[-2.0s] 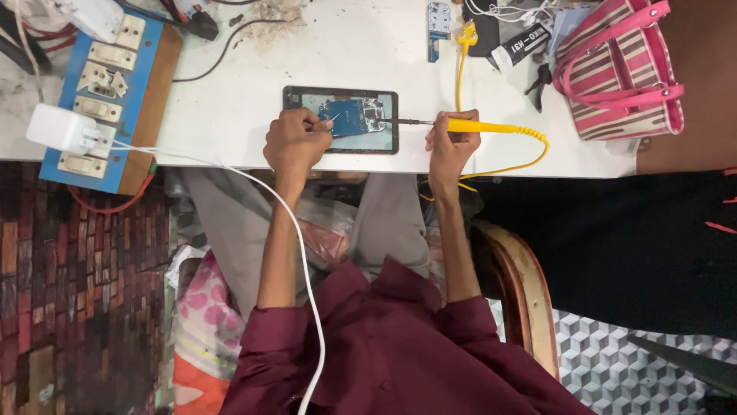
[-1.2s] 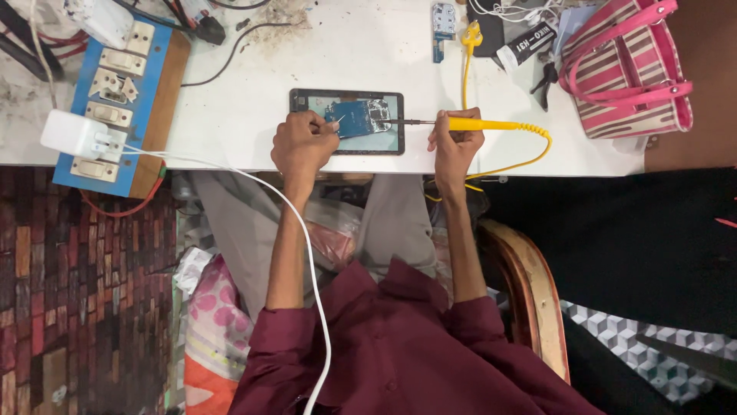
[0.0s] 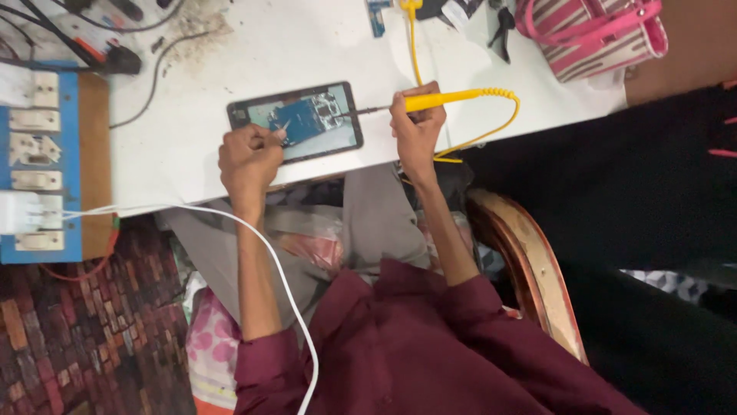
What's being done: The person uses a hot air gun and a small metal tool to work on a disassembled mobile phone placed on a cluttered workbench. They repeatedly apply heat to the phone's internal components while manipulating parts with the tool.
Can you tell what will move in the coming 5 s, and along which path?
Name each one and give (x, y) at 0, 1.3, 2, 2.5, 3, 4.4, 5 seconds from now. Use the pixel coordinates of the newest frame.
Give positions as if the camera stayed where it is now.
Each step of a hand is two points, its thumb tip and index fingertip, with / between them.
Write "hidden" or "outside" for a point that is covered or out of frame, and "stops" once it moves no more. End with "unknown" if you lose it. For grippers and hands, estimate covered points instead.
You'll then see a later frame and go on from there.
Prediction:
yellow soldering iron: (418, 103) (430, 97) (431, 98) (428, 78) (406, 91) (428, 81) (426, 87)
blue phone circuit board: (307, 118) (304, 115) (292, 106) (258, 64) (252, 75) (298, 104) (291, 97)
small metal tweezers: (283, 129) (280, 125) (270, 121) (243, 97) (241, 117) (273, 114) (265, 107)
left hand: (278, 135)/(272, 139) (275, 134)/(272, 137) (272, 124)/(267, 130) (246, 108)/(250, 122) (245, 128)/(247, 139) (273, 122)/(271, 132) (268, 113)/(266, 121)
right hand: (395, 94)/(405, 98) (410, 88)/(415, 95) (414, 81)/(417, 87) (436, 65)/(421, 71) (393, 75)/(387, 76) (412, 72)/(407, 79) (406, 77)/(407, 86)

